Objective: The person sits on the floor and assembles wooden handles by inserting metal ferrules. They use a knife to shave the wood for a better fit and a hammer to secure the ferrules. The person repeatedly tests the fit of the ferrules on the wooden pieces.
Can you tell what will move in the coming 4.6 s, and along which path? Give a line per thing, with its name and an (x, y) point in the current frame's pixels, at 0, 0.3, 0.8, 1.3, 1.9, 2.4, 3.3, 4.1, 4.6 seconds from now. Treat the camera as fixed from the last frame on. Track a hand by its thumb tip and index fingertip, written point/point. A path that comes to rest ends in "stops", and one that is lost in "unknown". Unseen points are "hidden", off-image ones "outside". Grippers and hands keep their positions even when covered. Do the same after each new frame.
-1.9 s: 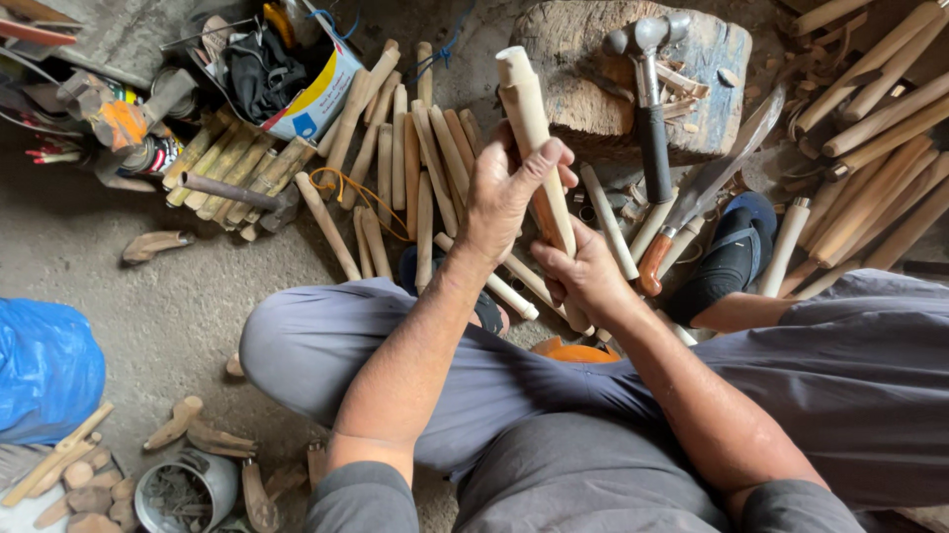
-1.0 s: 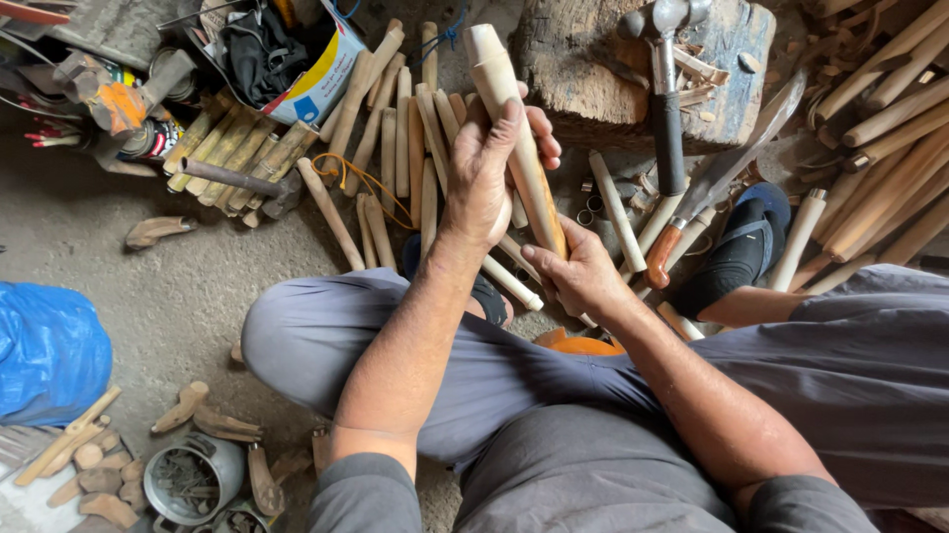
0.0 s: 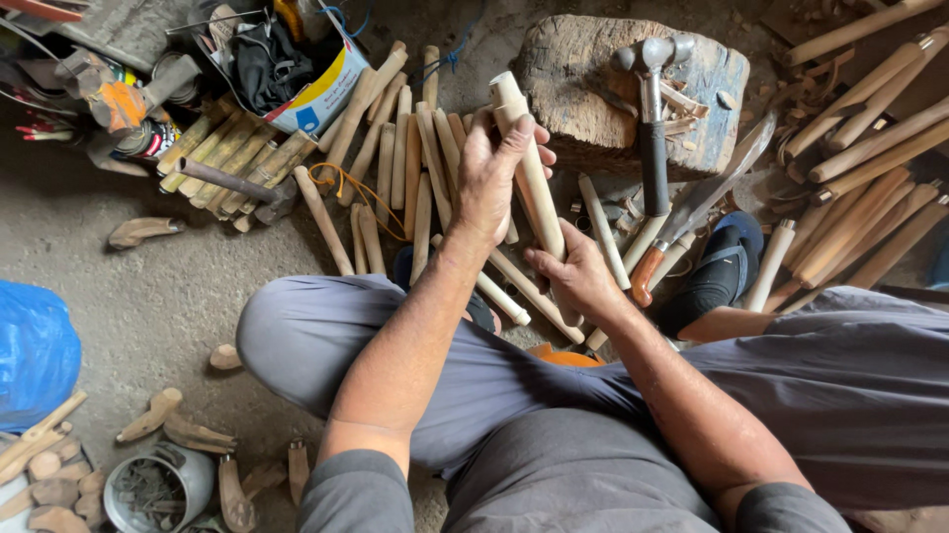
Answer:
wooden handle with carved tip: (531, 178) (537, 179) (519, 173) (510, 158) (463, 125) (506, 145) (520, 216) (517, 236) (543, 236)
metal ferrule ring: (581, 192) (581, 192) (581, 192) (581, 192) (581, 192) (605, 189) (666, 184) (650, 215) (642, 211)
left hand: (522, 119)/(524, 114) (516, 117)/(541, 123) (515, 120)/(507, 113) (511, 119)/(521, 127) (465, 97)/(450, 65) (522, 146)/(507, 97) (616, 225)/(622, 147) (623, 251)/(628, 183) (619, 249)/(623, 186)
right hand: (527, 250)/(534, 238) (529, 254)/(532, 244) (522, 260)/(525, 243) (517, 251)/(516, 242) (588, 238)/(586, 221) (586, 227)/(585, 226) (657, 211)/(678, 157) (640, 232)/(648, 189) (628, 235)/(643, 181)

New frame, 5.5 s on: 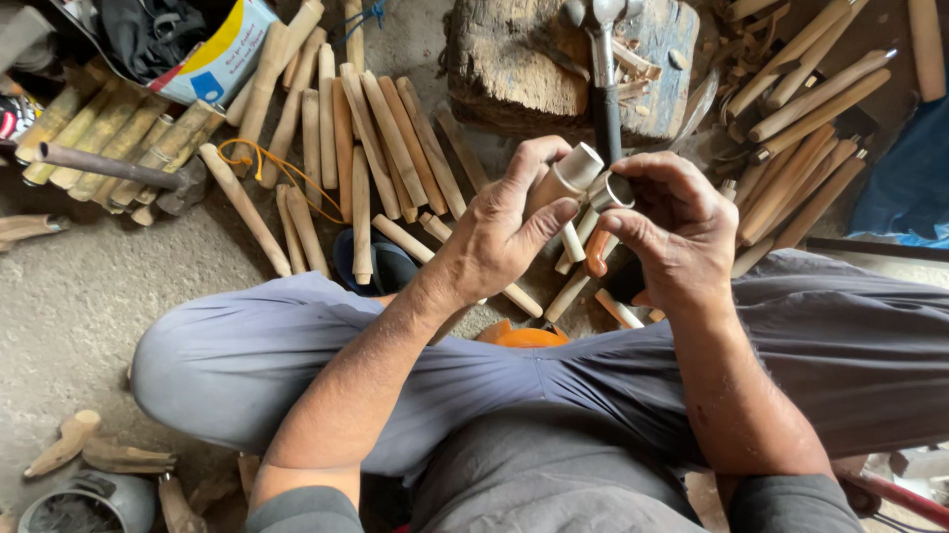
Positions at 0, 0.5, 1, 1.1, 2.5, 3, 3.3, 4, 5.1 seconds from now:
wooden handle with carved tip: (504, 225) (508, 232) (500, 231) (501, 231) (523, 222) (493, 232) (494, 227) (493, 220) (441, 137)
metal ferrule ring: (611, 192) (614, 196) (612, 198) (615, 199) (618, 196) (615, 199) (616, 198) (593, 202) (543, 191)
left hand: (575, 204)/(574, 150) (584, 208)/(572, 140) (585, 210)/(572, 137) (579, 201)/(574, 136) (592, 206)/(586, 149) (590, 210)/(581, 139) (586, 206)/(576, 139) (559, 171)/(559, 157) (458, 94)/(476, 101)
right hand: (603, 219)/(621, 170) (607, 220)/(623, 174) (608, 221)/(626, 177) (607, 221)/(627, 178) (613, 221)/(634, 181) (607, 220)/(629, 186) (607, 221)/(628, 187) (583, 230)/(600, 194) (552, 226)/(561, 213)

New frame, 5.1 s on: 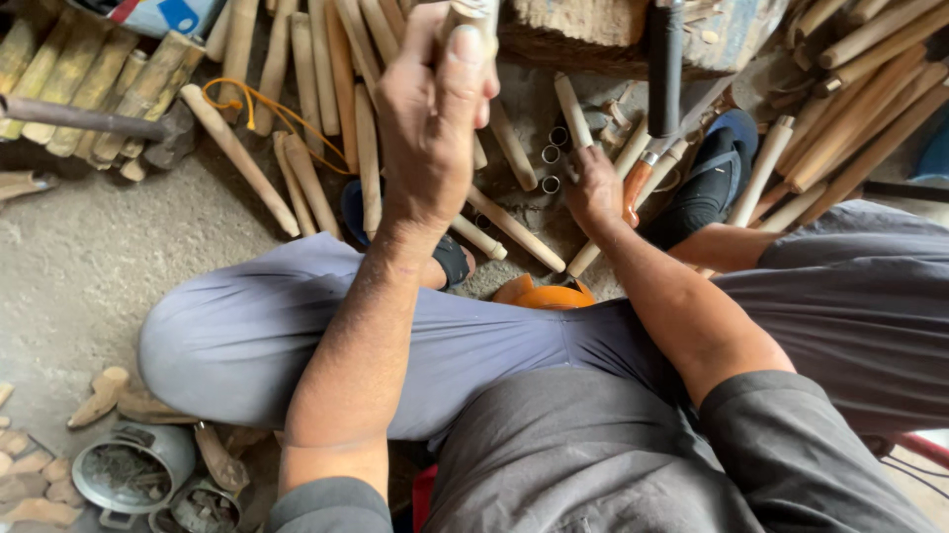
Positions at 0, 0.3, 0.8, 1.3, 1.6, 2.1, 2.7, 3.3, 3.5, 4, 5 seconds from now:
wooden handle with carved tip: (445, 96) (452, 104) (463, 106) (465, 104) (473, 94) (444, 94) (419, 125) (406, 120) (402, 119) (410, 132) (404, 117)
steel hammer with black grip: (666, 30) (666, 30) (736, 8) (829, 54) (765, 126) (735, 158) stops
large knife with orange handle: (675, 133) (675, 133) (675, 133) (675, 133) (675, 133) (734, 114) outside (632, 108) (624, 105) (604, 109) (554, 160)
left hand: (466, 40)/(488, 45) (472, 38)/(487, 68) (487, 17)/(500, 45) (496, 9)/(505, 37) (509, 6)/(507, 34) (507, 21)/(497, 18) (523, 37)/(488, 48) (509, 52)/(484, 37) (508, 53)/(481, 37) (488, 99)/(461, 86) (488, 100)/(460, 93)
right hand: (568, 173)/(579, 159) (661, 136)/(681, 134) (656, 71)/(694, 61) (755, 95)/(760, 105) (699, 153)/(714, 136) (614, 190)/(647, 148) (697, 125)/(731, 110) (566, 116)/(570, 113) (564, 117)/(568, 117) (573, 117)/(581, 116) (582, 123)/(582, 124)

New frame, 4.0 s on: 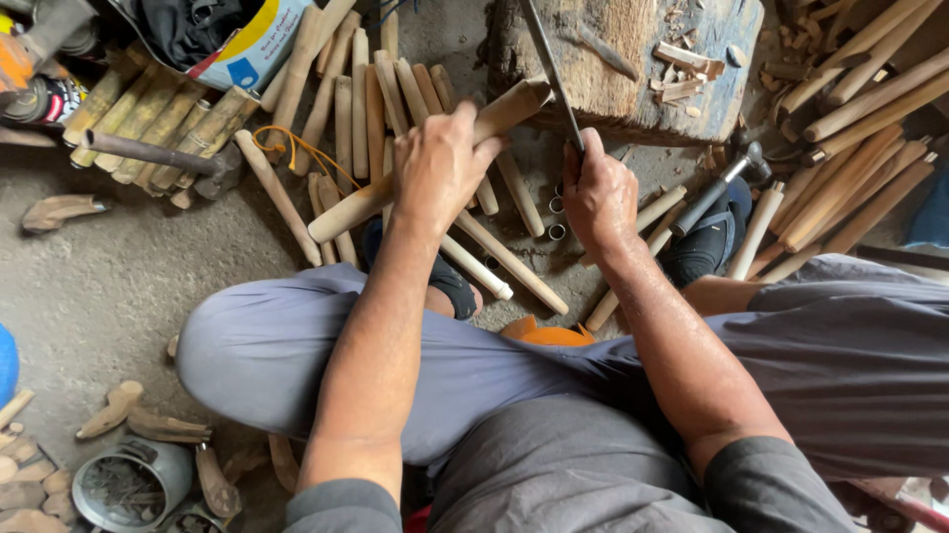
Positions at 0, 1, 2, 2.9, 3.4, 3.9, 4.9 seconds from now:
wooden handle with carved tip: (430, 160) (425, 146) (423, 133) (429, 130) (433, 115) (453, 165) (423, 133)
large knife with orange handle: (556, 81) (512, 110) (519, 86) (549, 116) (547, 130) (536, 133) (541, 105)
left hand: (498, 134)/(475, 123) (497, 133)/(474, 128) (495, 132)/(474, 109) (482, 127)/(476, 111) (492, 99)/(484, 68) (483, 135)/(482, 95) (489, 126)/(487, 92)

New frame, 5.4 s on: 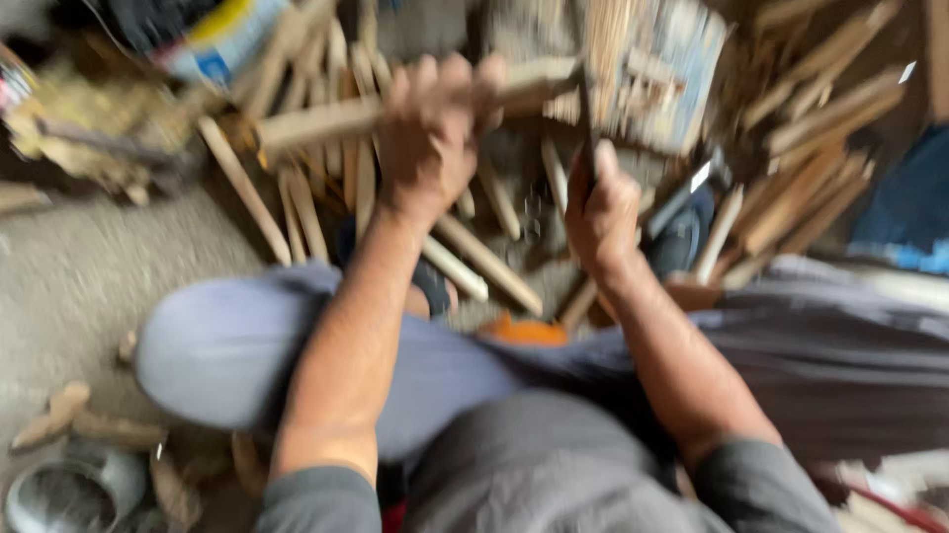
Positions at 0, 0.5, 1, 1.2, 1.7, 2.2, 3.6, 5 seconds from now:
wooden handle with carved tip: (418, 107) (419, 140) (418, 128) (420, 125) (404, 105) (437, 120) (428, 115) (421, 127)
large knife with orange handle: hidden (590, 109) hidden hidden (563, 167) (675, 71) hidden (702, 88)
left hand: (473, 97)/(490, 68) (489, 119)/(478, 86) (492, 117)/(482, 85) (496, 108)/(483, 79) (486, 85)/(493, 55) (493, 118)/(481, 69) (486, 112)/(490, 66) (486, 115)/(485, 71)

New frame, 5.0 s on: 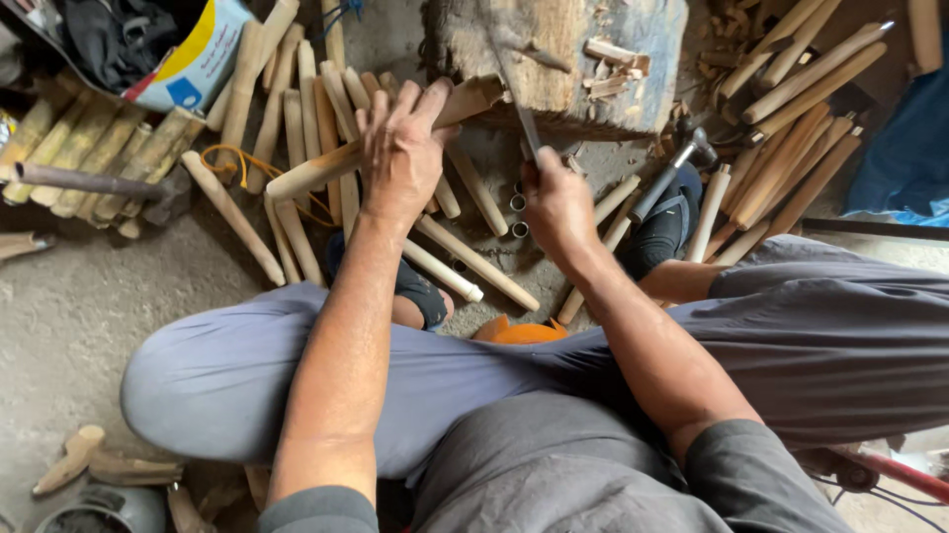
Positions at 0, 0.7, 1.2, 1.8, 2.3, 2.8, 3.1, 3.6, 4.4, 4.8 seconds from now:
wooden handle with carved tip: (389, 141) (435, 93) (440, 89) (439, 110) (460, 145) (465, 180) (450, 190) (443, 190) (431, 143) (418, 152)
metal ferrule ring: (521, 176) (521, 176) (521, 176) (517, 160) (554, 135) (576, 149) (572, 156) (556, 165) (530, 192) hidden
large knife with orange handle: (513, 92) (675, 119) (607, 231) stops
left hand: (452, 121)/(444, 79) (464, 98)/(425, 44) (471, 91)/(433, 44) (476, 115)/(427, 44) (503, 142)/(467, 55) (547, 170)/(528, 82) (545, 174)/(540, 83) (538, 160)/(521, 70) (479, 133)/(455, 104) (468, 131)/(450, 116)
right hand: (533, 158)/(539, 168) (657, 145)/(659, 145) (580, 187)/(573, 169) (515, 178)/(514, 151) (550, 162)/(554, 116) (581, 180)/(591, 121) (581, 189)/(591, 137) (571, 183)/(579, 135) (527, 199)/(536, 177) (515, 240)/(508, 221)

